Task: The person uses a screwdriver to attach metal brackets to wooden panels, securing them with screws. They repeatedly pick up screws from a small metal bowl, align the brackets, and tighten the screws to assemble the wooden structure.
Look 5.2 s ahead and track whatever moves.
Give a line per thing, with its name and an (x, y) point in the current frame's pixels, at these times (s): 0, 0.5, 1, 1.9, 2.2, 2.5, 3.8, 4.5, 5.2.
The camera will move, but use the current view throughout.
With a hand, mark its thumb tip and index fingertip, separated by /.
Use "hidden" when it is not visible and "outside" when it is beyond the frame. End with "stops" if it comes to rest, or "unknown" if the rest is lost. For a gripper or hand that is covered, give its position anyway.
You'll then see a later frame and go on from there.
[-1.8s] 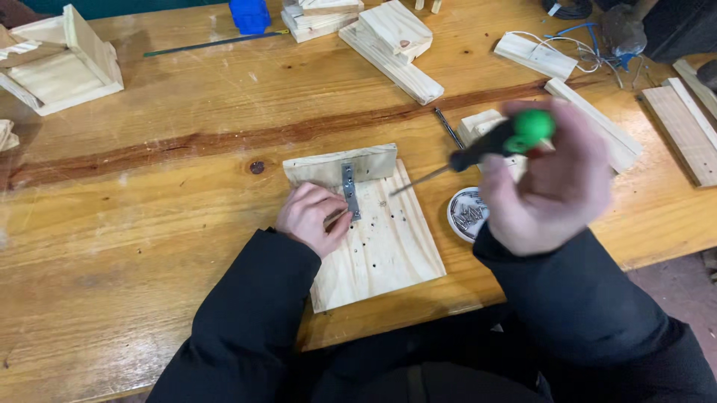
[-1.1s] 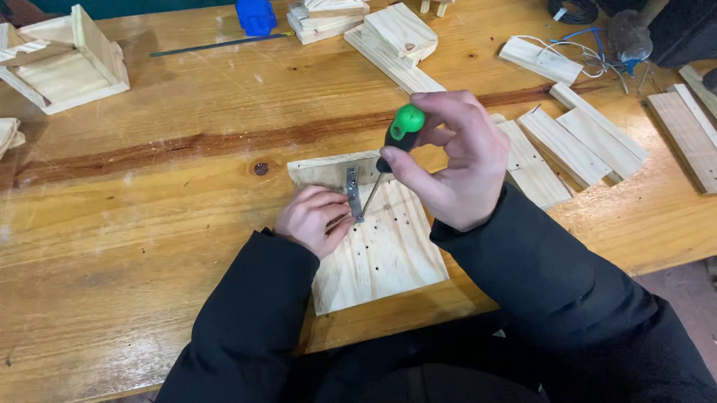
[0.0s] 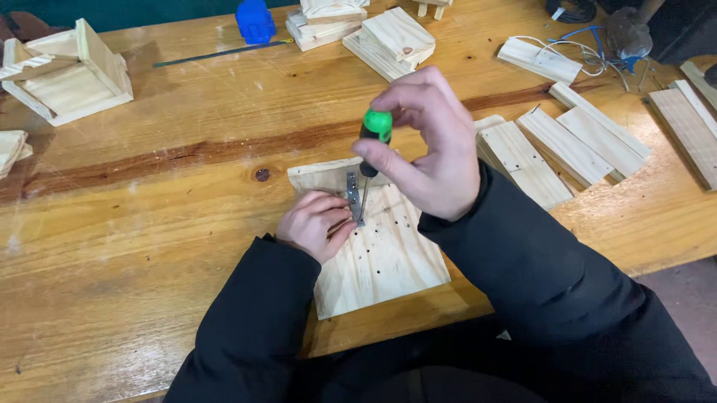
green and black screwdriver: (369, 167) (376, 164) (379, 159) (397, 164) (395, 160) (396, 163) (395, 164) (393, 158) (387, 161)
right hand: (356, 143)/(377, 108) (363, 139)/(373, 104) (392, 146)/(381, 109) (410, 148)/(394, 118) (368, 162)/(380, 116) (401, 142)/(394, 115) (388, 147)/(389, 104) (405, 137)/(399, 102) (375, 146)/(387, 100)

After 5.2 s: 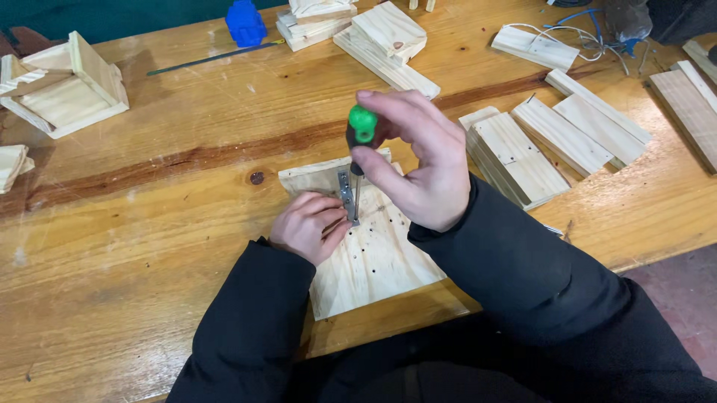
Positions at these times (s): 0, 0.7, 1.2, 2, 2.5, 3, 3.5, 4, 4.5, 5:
green and black screwdriver: (357, 162) (498, 180) (455, 217) (450, 213) (450, 213) (450, 213) (459, 222) (457, 219) (481, 199) (337, 143)
small metal screw: (355, 222) hidden hidden (406, 235) hidden hidden hidden hidden hidden hidden
left hand: (351, 223)/(346, 214) (358, 220)/(361, 215) (365, 215)/(351, 213) (403, 240)/(402, 240) (401, 242)/(403, 234) (354, 218)/(345, 216) (343, 218)/(329, 215) stops
right hand: (355, 146)/(362, 98) (499, 200)/(532, 182) (446, 242)/(458, 236) (413, 243)/(409, 238) (433, 236)/(432, 233) (474, 223)/(477, 222) (452, 247)/(456, 236) (453, 251)/(463, 226) (487, 196)/(506, 157) (346, 130)/(378, 107)

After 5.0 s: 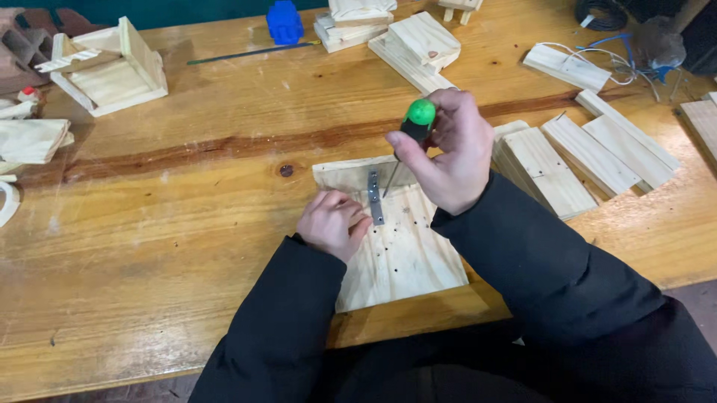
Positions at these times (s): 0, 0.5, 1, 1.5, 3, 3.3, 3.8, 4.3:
green and black screwdriver: (410, 137) (405, 134) (393, 131) (387, 133) (399, 127) (399, 136) (404, 143) (398, 139)
right hand: (395, 129)/(428, 110) (386, 127)/(426, 114) (374, 131)/(406, 104) (396, 122)/(397, 72) (408, 105)/(409, 55) (383, 105)/(399, 80) (378, 113)/(396, 87) (376, 113)/(398, 79)

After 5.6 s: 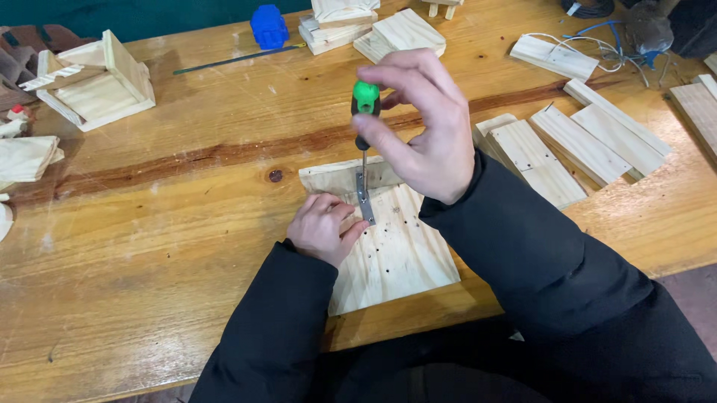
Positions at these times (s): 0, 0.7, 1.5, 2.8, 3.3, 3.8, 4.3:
green and black screwdriver: (363, 140) (370, 132) (368, 135) (371, 134) (497, 143) (479, 213) (451, 213)
left hand: (367, 224)/(352, 210) (367, 224)/(351, 211) (366, 225)/(352, 212) (365, 206)/(361, 200) (366, 204)/(364, 200) (366, 202)/(359, 200) (364, 203)/(354, 203)
right hand: (357, 115)/(360, 76) (382, 109)/(371, 71) (388, 107)/(372, 74) (364, 110)/(379, 66) (523, 135)/(594, 78) (462, 232)/(480, 229) (451, 240)/(460, 236)

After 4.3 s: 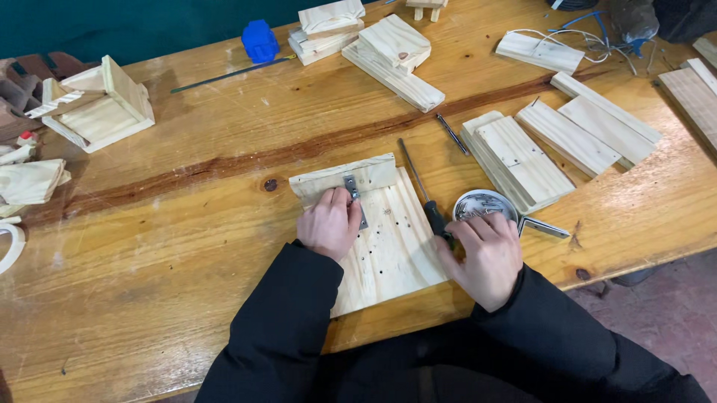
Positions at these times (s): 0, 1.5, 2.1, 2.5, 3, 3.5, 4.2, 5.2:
green and black screwdriver: (432, 210) (436, 205) (436, 205) (436, 205) (436, 205) (422, 191) (450, 224) (445, 217)
square wooden panel with holes: (382, 246) (382, 246) (372, 245) (362, 205) (366, 153) (358, 150) stops
small wooden plank with metal bracket: (343, 179) (346, 182) (345, 170) (301, 167) (322, 176) (321, 173) (299, 163) (318, 168)
left hand: (356, 206)/(347, 207) (342, 192)/(323, 163) (341, 189)/(330, 169) (302, 166)/(292, 164) (314, 174)/(305, 168) (333, 179)/(319, 174) (317, 182)/(301, 181) (331, 186)/(311, 185)
right hand: (440, 237)/(449, 233) (475, 217)/(478, 216) (398, 302)/(398, 265) (381, 245)/(388, 229) (384, 199)/(387, 194) (425, 222)/(432, 201) (448, 242)/(440, 223) (448, 232)/(440, 228)

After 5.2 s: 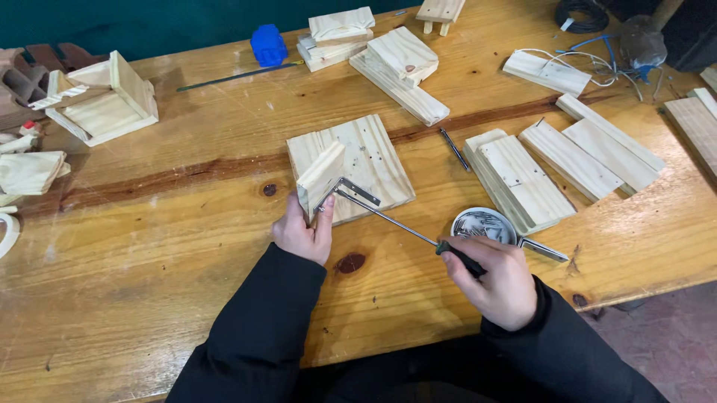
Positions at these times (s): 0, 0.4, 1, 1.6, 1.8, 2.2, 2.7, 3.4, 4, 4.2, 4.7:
small wooden plank with metal bracket: (320, 179) (320, 177) (321, 177) (329, 185) stops
right hand: (448, 252)/(440, 247) (446, 255)/(443, 237) (446, 253)/(447, 234) (456, 253)/(454, 240) (462, 249)/(460, 241) (463, 250)/(462, 236) (462, 250)/(464, 236) (462, 252)/(464, 239) (460, 254)/(459, 242) stops

